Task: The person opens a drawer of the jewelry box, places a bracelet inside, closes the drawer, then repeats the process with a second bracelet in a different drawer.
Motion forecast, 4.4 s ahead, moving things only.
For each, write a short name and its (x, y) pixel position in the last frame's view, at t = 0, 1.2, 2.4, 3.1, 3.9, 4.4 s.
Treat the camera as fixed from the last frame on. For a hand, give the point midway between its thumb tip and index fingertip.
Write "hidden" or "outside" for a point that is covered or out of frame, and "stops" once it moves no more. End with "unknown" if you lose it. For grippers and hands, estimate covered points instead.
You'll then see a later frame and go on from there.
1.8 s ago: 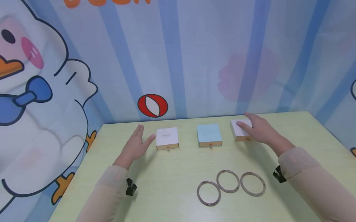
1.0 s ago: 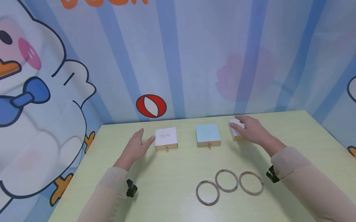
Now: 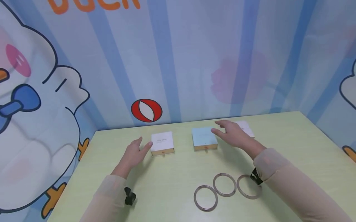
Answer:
right hand: (210, 124) (199, 127) (193, 130) (189, 132) (185, 135) (182, 137)

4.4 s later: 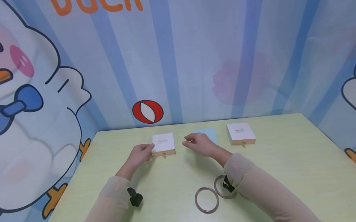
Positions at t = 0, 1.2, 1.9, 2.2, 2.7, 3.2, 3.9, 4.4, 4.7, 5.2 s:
left hand: (153, 142) (155, 144) (155, 144) (155, 144) (156, 145) (156, 145) (157, 147) (158, 148) (157, 145) (158, 140)
right hand: (183, 138) (176, 143) (174, 144) (173, 144) (174, 143) (175, 143) (175, 143) (176, 145) (176, 149) (172, 154)

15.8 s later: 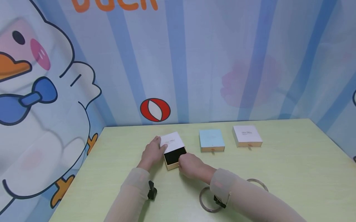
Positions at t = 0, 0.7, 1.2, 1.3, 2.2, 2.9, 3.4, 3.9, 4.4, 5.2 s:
right hand: (182, 164) (182, 165) (182, 165) (182, 165) (183, 167) (183, 168) (183, 168) (183, 171) (186, 175) (197, 180)

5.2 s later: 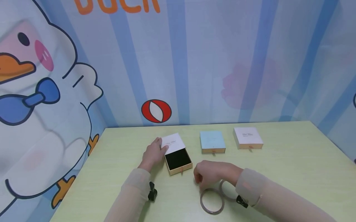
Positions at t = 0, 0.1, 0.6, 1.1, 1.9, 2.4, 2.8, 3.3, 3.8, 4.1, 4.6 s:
translucent mauve bangle bracelet: (212, 201) (212, 201) (212, 201) (211, 199) (207, 192) (207, 190) (207, 189) (206, 187) (206, 186) (205, 185) (205, 183)
right hand: (198, 181) (199, 182) (202, 184) (203, 182) (202, 176) (203, 174) (203, 173) (202, 172) stops

